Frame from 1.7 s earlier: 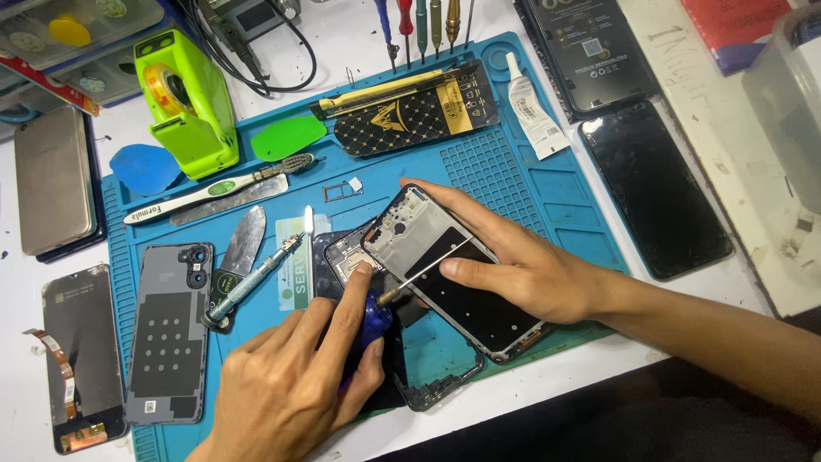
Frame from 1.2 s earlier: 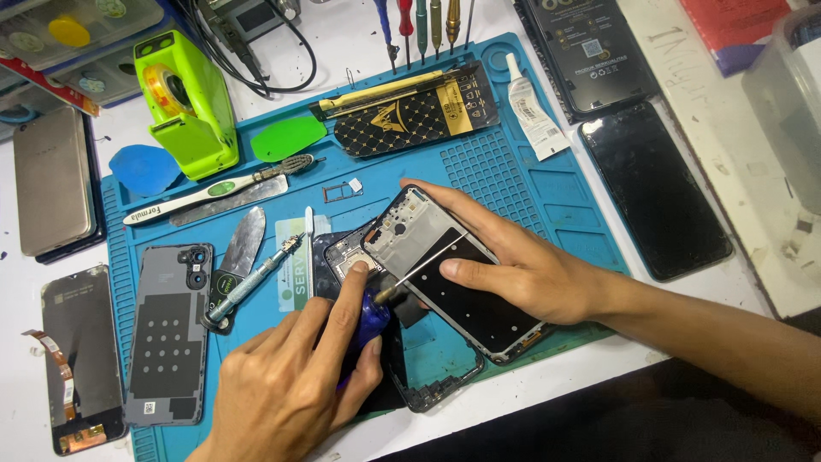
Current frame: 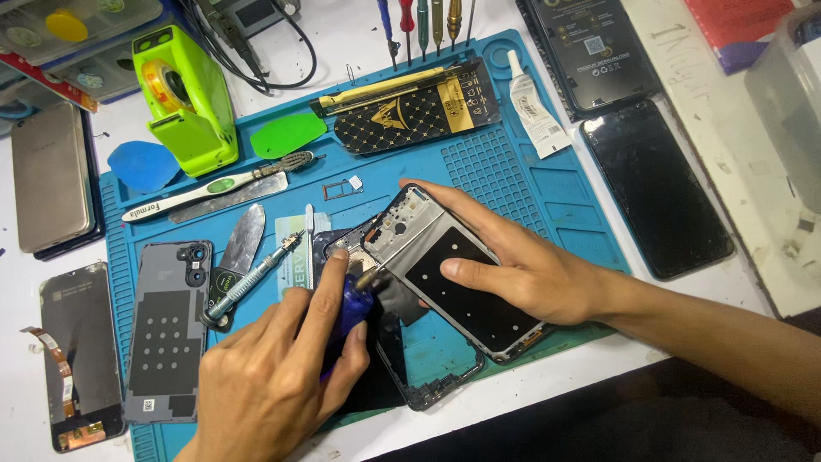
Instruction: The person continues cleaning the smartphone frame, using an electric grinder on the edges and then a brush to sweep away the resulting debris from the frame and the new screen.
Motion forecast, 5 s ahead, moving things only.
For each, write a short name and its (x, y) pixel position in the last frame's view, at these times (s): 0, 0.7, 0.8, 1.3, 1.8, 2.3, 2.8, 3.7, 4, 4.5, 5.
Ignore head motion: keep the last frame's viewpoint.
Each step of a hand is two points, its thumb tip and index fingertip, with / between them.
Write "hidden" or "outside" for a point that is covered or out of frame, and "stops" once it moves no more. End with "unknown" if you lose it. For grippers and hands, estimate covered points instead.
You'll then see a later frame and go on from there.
blue electric grinder: (353, 300) (336, 286) (336, 286) (348, 295) (322, 284) (327, 286) (327, 285) (335, 292) (342, 297) (336, 292) (333, 289)
silver phone frame with black panel: (457, 273) (457, 273) (456, 274) (456, 273) (470, 241) (482, 220) (479, 235) (480, 222) stops
left hand: (360, 324)/(344, 258) (348, 312)/(325, 242) (346, 312)/(325, 242) (358, 321)/(339, 254) (334, 310)/(312, 256) (338, 313)/(314, 260) (338, 313)/(315, 257) (347, 321)/(325, 263) (350, 325)/(333, 269) (346, 317)/(325, 262) (343, 317)/(322, 260)
right hand: (442, 273)/(405, 187) (443, 272)/(406, 187) (442, 273)/(405, 188) (442, 271)/(405, 186) (464, 241)/(431, 146) (495, 202)/(467, 111) (474, 238)/(449, 130) (490, 201)/(453, 119) (494, 199)/(459, 120) (482, 213)/(449, 125) (494, 196)/(459, 118)

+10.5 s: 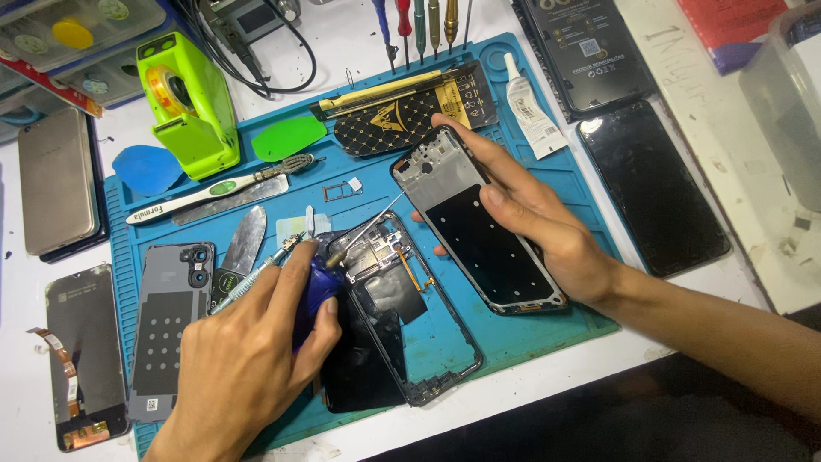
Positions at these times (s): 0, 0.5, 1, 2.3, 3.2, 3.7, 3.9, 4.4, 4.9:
blue electric grinder: (322, 281) (318, 278) (317, 278) (310, 271) (340, 299) (360, 329) (362, 329) (353, 321) (344, 316)
silver phone frame with black panel: (476, 221) (474, 223) (475, 224) (474, 225) (498, 195) (519, 181) (521, 181) (508, 182) (488, 199)
left hand: (333, 308)/(311, 250) (330, 306)/(307, 245) (329, 307)/(306, 245) (324, 295)/(301, 235) (350, 325)/(333, 262) (366, 359)/(357, 285) (368, 358)/(360, 285) (360, 347)/(349, 278) (353, 349)/(339, 273)
right hand: (484, 196)/(444, 124) (485, 200)/(448, 127) (485, 202)/(447, 127) (486, 201)/(445, 127) (497, 189)/(471, 146) (571, 151)/(540, 114) (577, 146)/(529, 109) (558, 135)/(472, 130) (540, 158)/(449, 147)

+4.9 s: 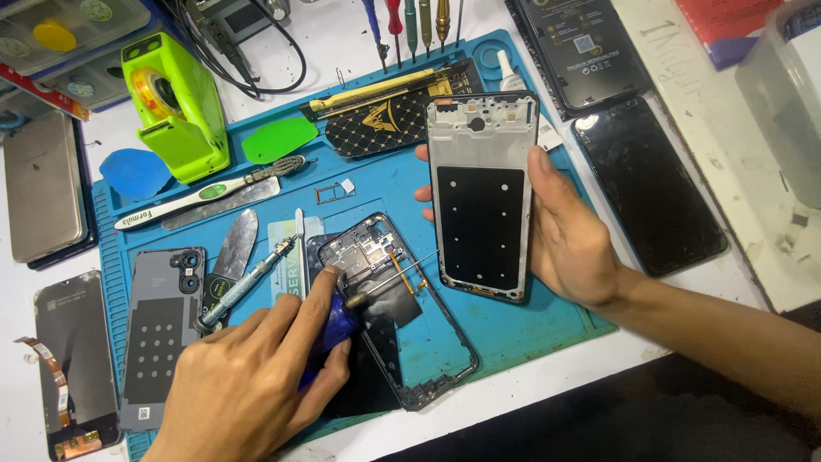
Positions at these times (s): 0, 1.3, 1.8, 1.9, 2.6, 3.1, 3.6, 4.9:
silver phone frame with black panel: (482, 199) (478, 182) (472, 187) (471, 186) (476, 180) (474, 184) (471, 189) (474, 191)
right hand: (535, 157)/(442, 146) (518, 188)/(442, 170) (517, 187)/(447, 188) (517, 184)/(437, 173) (527, 174)/(440, 172) (527, 163)/(429, 184) (525, 165)/(426, 195) (525, 169)/(459, 186)

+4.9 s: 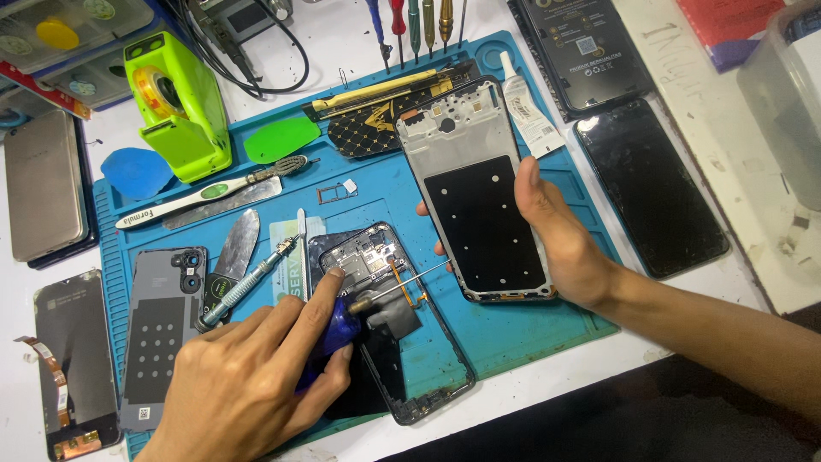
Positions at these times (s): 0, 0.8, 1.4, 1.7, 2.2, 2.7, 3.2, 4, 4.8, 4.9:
blue electric grinder: (341, 322) (324, 316) (300, 296) (284, 284) (279, 279) (328, 311) (339, 321) (320, 311) (342, 304) (338, 299)
silver phone frame with black panel: (475, 193) (467, 208) (461, 218) (459, 223) (460, 224) (467, 203) (476, 191) (470, 167) (435, 223) (435, 223)
left hand: (348, 354)/(336, 279) (334, 346)/(320, 272) (315, 318)/(296, 252) (305, 308)/(275, 241) (298, 298)/(266, 235) (335, 334)/(322, 268) (347, 354)/(337, 280) (332, 326)/(312, 271) (416, 353)/(337, 255) (411, 344)/(332, 259)
right hand: (526, 171)/(459, 187) (516, 179)/(439, 244) (502, 206)/(475, 196) (490, 208)/(469, 259) (492, 207)/(426, 248) (516, 183)/(441, 235) (528, 165)/(433, 185) (508, 178)/(483, 117) (447, 296)/(423, 197) (497, 261)/(416, 212)

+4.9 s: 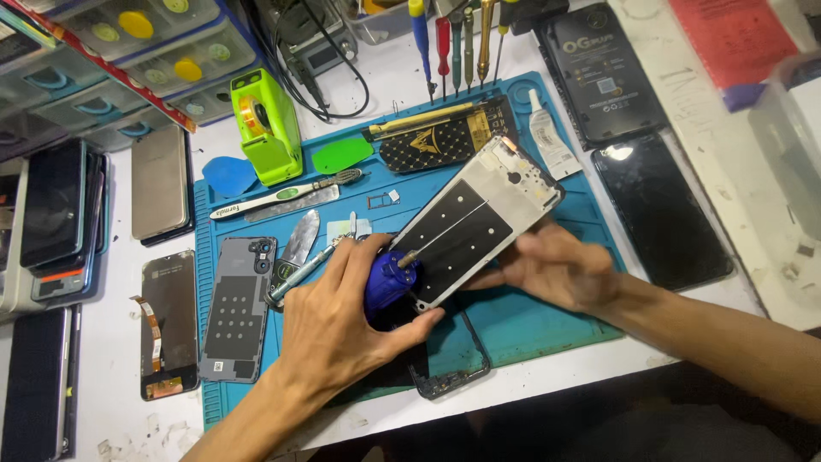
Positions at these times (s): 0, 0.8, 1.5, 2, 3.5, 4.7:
blue electric grinder: (389, 277) (375, 244) (374, 237) (387, 244) (399, 252) (404, 254)
silver phone frame with black panel: (473, 223) (500, 239) (511, 238) (504, 247) (493, 245) (492, 246)
left hand: (444, 321)/(387, 245) (408, 278)/(377, 222) (385, 260)/(365, 217) (398, 262)/(380, 225) (406, 273)/(392, 236) (412, 274)/(397, 239)
right hand: (522, 255)/(458, 214) (519, 242)/(452, 186) (521, 205)/(462, 197) (509, 211)/(449, 198) (513, 205)/(462, 204) (508, 205)/(447, 197)

